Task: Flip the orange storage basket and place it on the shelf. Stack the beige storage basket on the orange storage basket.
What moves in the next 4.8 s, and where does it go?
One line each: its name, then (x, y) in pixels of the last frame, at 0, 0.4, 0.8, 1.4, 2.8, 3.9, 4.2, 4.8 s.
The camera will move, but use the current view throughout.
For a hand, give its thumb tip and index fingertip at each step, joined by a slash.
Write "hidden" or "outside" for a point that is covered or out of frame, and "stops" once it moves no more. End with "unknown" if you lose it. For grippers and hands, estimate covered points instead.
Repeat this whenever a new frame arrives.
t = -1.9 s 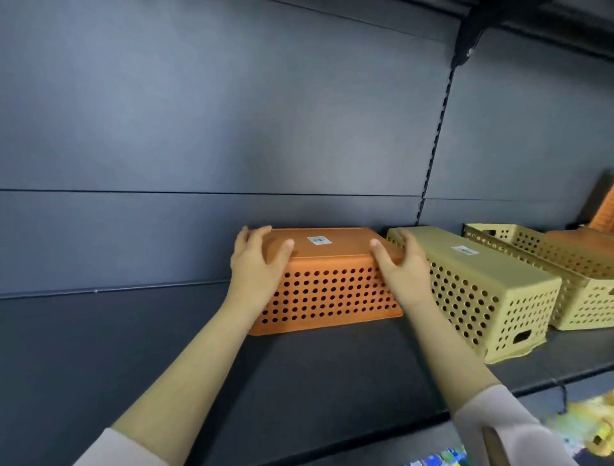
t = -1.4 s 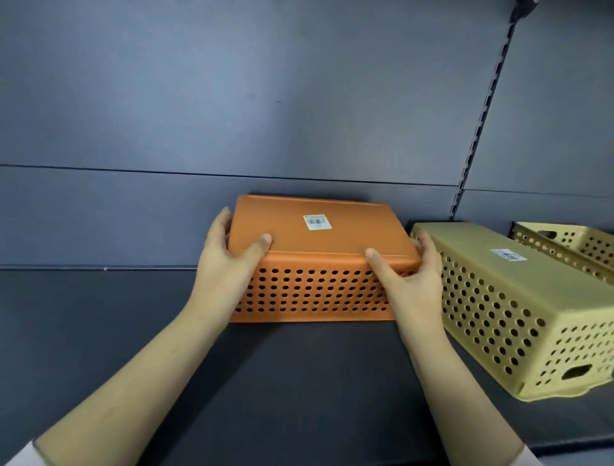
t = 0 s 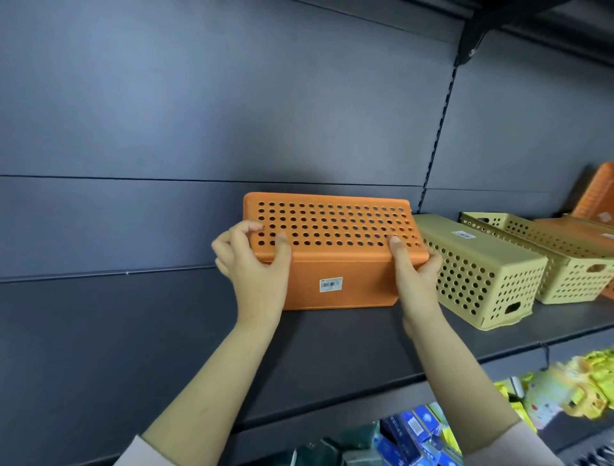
orange perforated basket: (331, 250) (340, 278) (338, 284) (343, 279) stops
beige perforated basket: (478, 269) (478, 269) (478, 269) (478, 269) (475, 270) (500, 259) (508, 233) (440, 167)
left hand: (284, 235)/(264, 228) (301, 280)/(246, 234) (304, 279)/(270, 255) (303, 274)/(276, 251) (485, 294)/(472, 258) (522, 318)/(491, 247) (551, 280)/(508, 218) (418, 160)/(385, 156)
right hand: (392, 235)/(413, 241) (414, 274)/(405, 280) (410, 282)/(418, 270) (449, 266)/(482, 263) (529, 281)/(515, 280) (558, 261)/(547, 248) (603, 229)/(574, 207) (512, 223)/(533, 209)

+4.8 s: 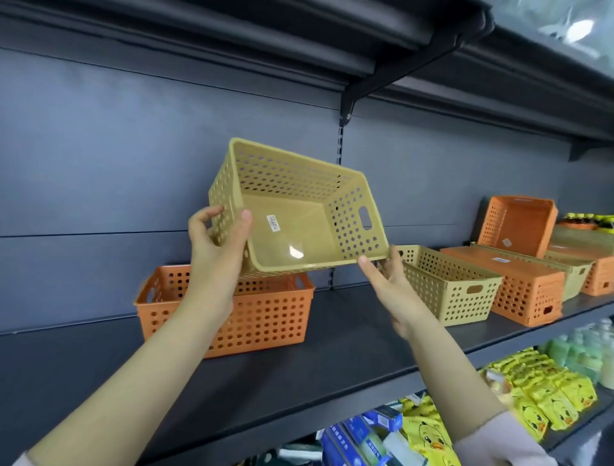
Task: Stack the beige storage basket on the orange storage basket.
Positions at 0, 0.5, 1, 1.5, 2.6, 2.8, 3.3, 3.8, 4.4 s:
orange perforated basket: (235, 315) (235, 315) (235, 315) (235, 315) (259, 322) (266, 322) (315, 305) (339, 299) (344, 297)
beige perforated basket: (296, 211) (226, 224) (225, 248) (225, 255) (248, 276) (259, 275) (312, 266) (343, 261) (347, 260)
left hand: (247, 208)/(225, 206) (156, 227)/(155, 208) (169, 261)/(158, 240) (170, 287)/(151, 264) (217, 318)/(175, 264) (227, 317)/(188, 263) (288, 301)/(249, 257) (307, 279)/(276, 258) (307, 279)/(285, 258)
right hand: (359, 255)/(392, 241) (300, 255)/(329, 234) (287, 267)/(315, 247) (296, 278)/(326, 252) (325, 274)/(338, 263) (328, 274)/(344, 268) (363, 260)/(368, 261) (415, 270)/(419, 270) (454, 255)/(453, 257)

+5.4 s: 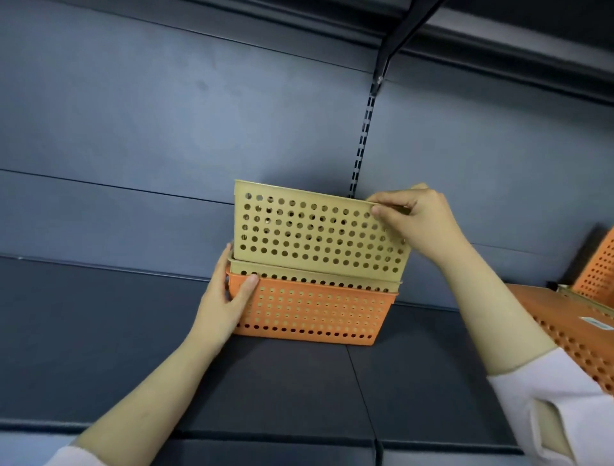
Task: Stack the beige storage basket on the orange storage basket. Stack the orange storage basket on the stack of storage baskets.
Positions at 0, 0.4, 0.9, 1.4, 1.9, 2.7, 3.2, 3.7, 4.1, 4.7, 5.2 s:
orange perforated basket: (309, 310) (313, 311) (312, 306) (314, 307) (318, 315) (387, 331) stops
beige perforated basket: (313, 277) (318, 279) (312, 275) (318, 275) (327, 282) (394, 296) stops
beige perforated basket: (321, 233) (322, 236) (313, 249) (319, 251) (329, 255) (395, 274) stops
orange perforated basket: (571, 331) (571, 331) (571, 331) (571, 331) (571, 331) (571, 331) outside outside outside outside (505, 215)
left hand: (256, 274)/(237, 239) (253, 270)/(238, 242) (254, 270)/(238, 242) (264, 273)/(240, 246) (266, 281)/(253, 265) (370, 359)/(339, 368) (613, 383)/(589, 344) (594, 327)/(523, 301) outside/(576, 262) (613, 171)/(543, 175) (408, 206)/(384, 191)
right hand: (372, 206)/(364, 197) (366, 206)/(361, 194) (357, 271)/(365, 250) (349, 289)/(388, 254) (358, 300)/(404, 261) (505, 320)/(535, 295) outside outside outside outside (557, 262)/outside

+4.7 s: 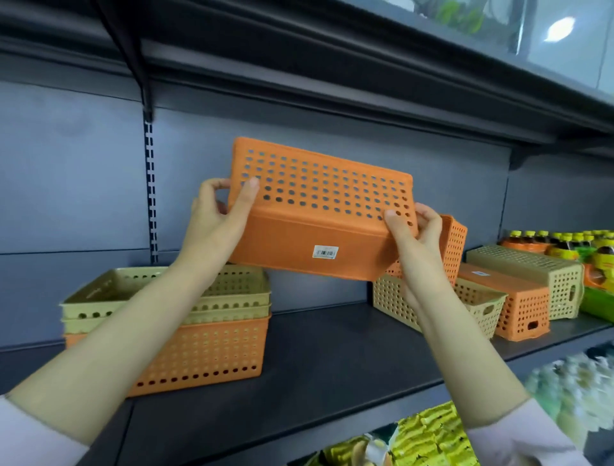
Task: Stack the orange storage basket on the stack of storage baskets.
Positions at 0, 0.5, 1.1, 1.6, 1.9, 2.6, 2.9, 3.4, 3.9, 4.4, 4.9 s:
orange perforated basket: (192, 354) (192, 354) (192, 354) (192, 354) (181, 358) (210, 352) (264, 338) (321, 323) (325, 319) stops
beige perforated basket: (206, 315) (206, 315) (206, 315) (206, 315) (181, 320) (207, 315) (262, 304) (330, 292) stops
beige perforated basket: (168, 291) (168, 291) (168, 291) (168, 291) (179, 306) (203, 302) (261, 293) (330, 282) stops
orange perforated basket: (321, 209) (185, 224) (171, 253) (165, 277) (168, 277) (197, 274) (257, 269) (326, 262) (339, 262) stops
orange perforated basket: (451, 245) (451, 245) (451, 245) (451, 245) (451, 245) (451, 245) (451, 245) (451, 245) (451, 245) (428, 257) (454, 186)
left hand: (248, 175)/(234, 183) (110, 229)/(82, 217) (104, 267)/(69, 213) (64, 279)/(85, 263) (105, 281)/(97, 292) (145, 279)/(132, 292) (210, 273)/(199, 284) (286, 267)/(274, 272) (365, 260)/(346, 269) (365, 259)/(347, 268) (368, 257)/(352, 263)
right hand: (384, 210)/(405, 204) (268, 255)/(309, 211) (236, 279)/(273, 221) (241, 282)/(247, 276) (238, 289)/(251, 284) (268, 281)/(281, 279) (316, 278)/(326, 275) (365, 270)/(367, 266) (437, 224)/(454, 205) (441, 240)/(454, 221) (486, 172)/(514, 164)

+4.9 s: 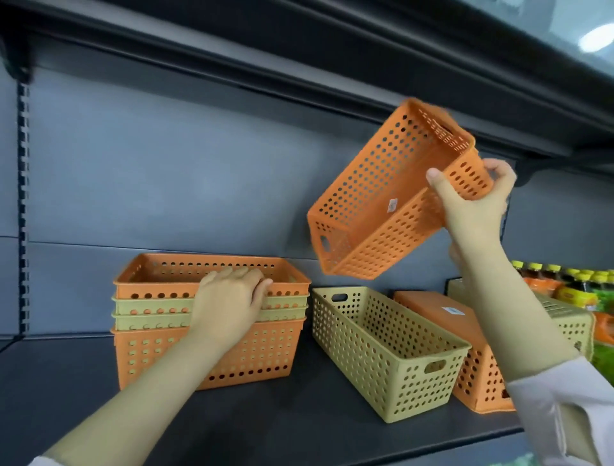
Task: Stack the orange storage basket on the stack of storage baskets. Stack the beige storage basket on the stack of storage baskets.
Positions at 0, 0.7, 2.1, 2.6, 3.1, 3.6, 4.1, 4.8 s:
orange perforated basket: (398, 190) (238, 226) (220, 265) stops
beige perforated basket: (386, 348) (386, 348) (387, 342) (394, 359) (371, 350) (381, 314) (369, 232) (240, 211)
left hand: (271, 276)/(259, 281) (171, 237)/(151, 202) (260, 328)/(262, 293) (359, 351)/(327, 302) (347, 373)/(317, 333) (338, 341)/(327, 308) (306, 250)/(299, 220) (145, 242)/(131, 207)
right hand: (428, 169)/(477, 162) (306, 214)/(318, 235) (345, 326)/(364, 328) (450, 380)/(479, 344) (443, 402)/(470, 364) (448, 373)/(459, 345) (422, 280)/(429, 262) (277, 256)/(332, 202)

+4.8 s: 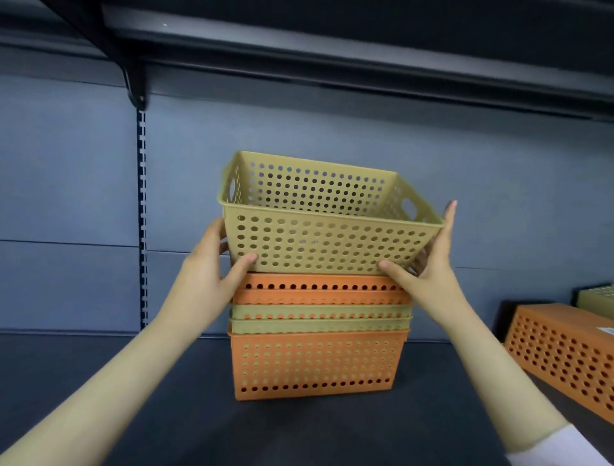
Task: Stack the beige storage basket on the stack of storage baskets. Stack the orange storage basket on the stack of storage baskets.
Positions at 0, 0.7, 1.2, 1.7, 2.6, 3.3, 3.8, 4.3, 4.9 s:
orange perforated basket: (317, 364) (316, 364) (316, 369) (332, 363) (328, 354) stops
beige perforated basket: (320, 326) (316, 334) (318, 338) (336, 329) (335, 318) stops
beige perforated basket: (320, 311) (316, 321) (318, 323) (336, 315) (338, 304) stops
orange perforated basket: (320, 298) (320, 299) (319, 302) (338, 298) (354, 291) stops
orange perforated basket: (320, 282) (321, 284) (321, 285) (339, 283) (363, 277) stops
beige perforated basket: (326, 216) (319, 260) (319, 261) (338, 257) (294, 248) stops
orange perforated basket: (566, 354) (566, 354) (566, 354) (566, 354) outside (590, 378) (583, 341) (584, 347) (611, 321)
left hand: (254, 253)/(238, 217) (255, 267)/(245, 237) (261, 292)/(242, 261) (287, 299)/(268, 268) (600, 368)/(545, 311) (563, 338)/(523, 327) (572, 331)/(510, 307) (538, 324)/(520, 331) (584, 318)/(544, 286)
right hand: (382, 265)/(451, 202) (389, 272)/(397, 252) (387, 283)/(390, 267) (409, 283)/(404, 272) outside outside outside outside outside

